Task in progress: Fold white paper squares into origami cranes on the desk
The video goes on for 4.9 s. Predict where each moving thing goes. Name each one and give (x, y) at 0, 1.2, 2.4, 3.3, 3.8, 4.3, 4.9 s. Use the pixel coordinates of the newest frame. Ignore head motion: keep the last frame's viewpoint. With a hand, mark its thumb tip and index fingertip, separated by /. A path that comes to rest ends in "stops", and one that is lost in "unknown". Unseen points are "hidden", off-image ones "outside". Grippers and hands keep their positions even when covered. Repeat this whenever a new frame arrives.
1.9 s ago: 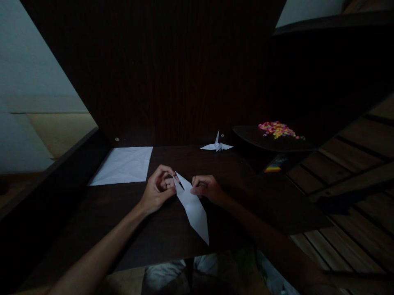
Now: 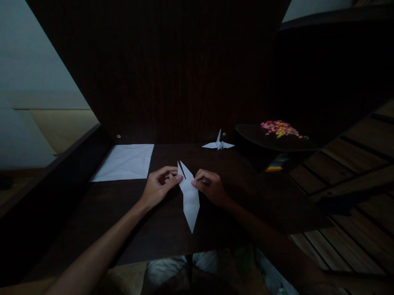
white origami crane: (190, 195) (185, 204) (181, 199) (179, 193) (177, 187) stops
left hand: (181, 177)/(181, 173) (188, 186)/(187, 188) (190, 189)/(187, 191) (188, 188)/(183, 191) (186, 184)/(185, 183) (184, 182)/(184, 180) (186, 184)/(186, 183)
right hand: (192, 182)/(196, 186) (193, 181)/(191, 179) (194, 184)/(195, 174) (194, 183)/(194, 182) (197, 179)/(195, 180) (196, 177)/(196, 174) (195, 180)/(195, 175)

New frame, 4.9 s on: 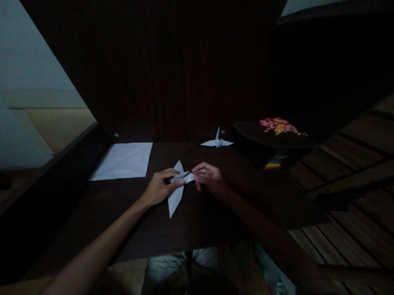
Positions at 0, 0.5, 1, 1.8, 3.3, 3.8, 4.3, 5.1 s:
white origami crane: (179, 185) (179, 195) (177, 197) (177, 196) (180, 196) (183, 183) (188, 179) (183, 168)
left hand: (184, 182)/(185, 181) (187, 184)/(186, 184) (189, 185)/(187, 186) (189, 184)/(186, 185) (188, 184)/(187, 187) (176, 177)/(183, 170) (182, 184)/(181, 162) (183, 179)/(176, 164)
right hand: (193, 178)/(194, 172) (191, 177)/(191, 174) (191, 176)/(193, 176) (191, 180)/(192, 177) (197, 174)/(196, 169) (190, 174)/(193, 177) (195, 168)/(197, 173) (186, 182)/(191, 174)

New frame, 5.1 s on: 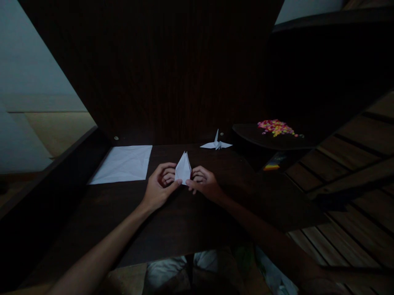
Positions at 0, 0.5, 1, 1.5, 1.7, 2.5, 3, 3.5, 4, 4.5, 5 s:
white origami crane: (183, 170) (184, 170) (187, 169) (184, 170) (184, 172) (186, 170) (186, 170) (187, 171) (186, 177) stops
left hand: (183, 182)/(176, 166) (182, 180)/(176, 174) (186, 184)/(188, 176) (186, 185)/(184, 176) (186, 185)/(184, 177) (183, 180)/(177, 169) (183, 179)/(180, 168) (183, 181)/(182, 180) (182, 181)/(184, 183) (186, 185)/(182, 178) (186, 186)/(182, 168)
right hand: (186, 184)/(191, 177) (189, 181)/(193, 173) (188, 182)/(191, 179) (188, 180)/(190, 178) (187, 182)/(190, 180) (191, 178)/(195, 168) (191, 176)/(194, 170) (191, 177)/(194, 170) (190, 177)/(194, 171) (190, 180)/(193, 170) (188, 186)/(190, 165)

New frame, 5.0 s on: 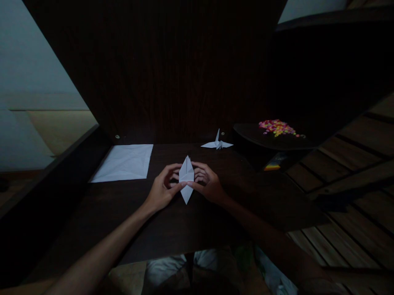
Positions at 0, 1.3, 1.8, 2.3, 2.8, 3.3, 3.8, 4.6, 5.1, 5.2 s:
white origami crane: (187, 179) (184, 182) (186, 189) (185, 187) (184, 185) (185, 185) (184, 185) (186, 185) stops
left hand: (187, 185)/(182, 167) (187, 184)/(186, 180) (190, 192)/(190, 184) (190, 189)/(188, 182) (189, 186)/(187, 179) (188, 186)/(187, 179) (189, 187)/(187, 179) (185, 181)/(185, 180) (183, 177)/(182, 176) (183, 177)/(182, 176)
right hand: (188, 185)/(191, 164) (189, 186)/(192, 178) (196, 178)/(196, 168) (195, 180)/(196, 174) (196, 174)/(197, 175) (200, 170)/(196, 170) (196, 173)/(197, 170) (190, 179)/(191, 179) stops

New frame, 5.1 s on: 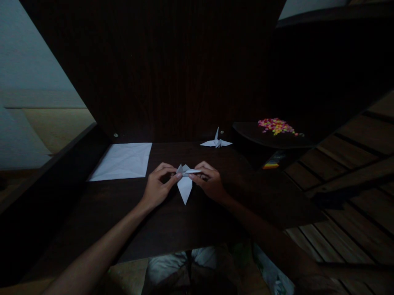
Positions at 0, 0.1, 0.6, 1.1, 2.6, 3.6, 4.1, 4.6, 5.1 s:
white origami crane: (185, 181) (185, 181) (186, 181) (190, 175) (189, 186) (190, 181) (185, 173) (185, 168) (185, 167)
left hand: (181, 176)/(181, 175) (181, 176)/(181, 175) (180, 176)/(182, 177) (184, 178)/(180, 177) (186, 190)/(185, 194) (184, 188)/(182, 192) (179, 177)/(180, 182) (174, 172)/(174, 174) (174, 171)/(174, 174)
right hand: (191, 176)/(189, 176) (191, 176)/(190, 176) (191, 172)/(195, 179) (191, 172)/(191, 178) (191, 181)/(195, 188) (195, 176)/(196, 179) (199, 161)/(197, 168) (201, 160)/(199, 160) unknown

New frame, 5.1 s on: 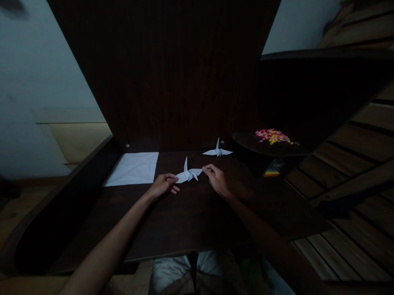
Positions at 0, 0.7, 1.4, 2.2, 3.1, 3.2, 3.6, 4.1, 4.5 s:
white origami crane: (189, 174) (185, 176) (196, 152) stops
creased white paper square: (134, 168) (134, 168) (134, 168) (134, 168) (133, 168) (134, 167) (134, 167) (148, 153) (171, 169)
left hand: (179, 178)/(179, 181) (167, 167)/(168, 177) (168, 168)/(168, 177) (155, 166)/(153, 166) (153, 169)/(146, 175) (151, 169)/(146, 173) (149, 171)/(149, 173) (147, 159)/(146, 160) (150, 163)/(149, 164)

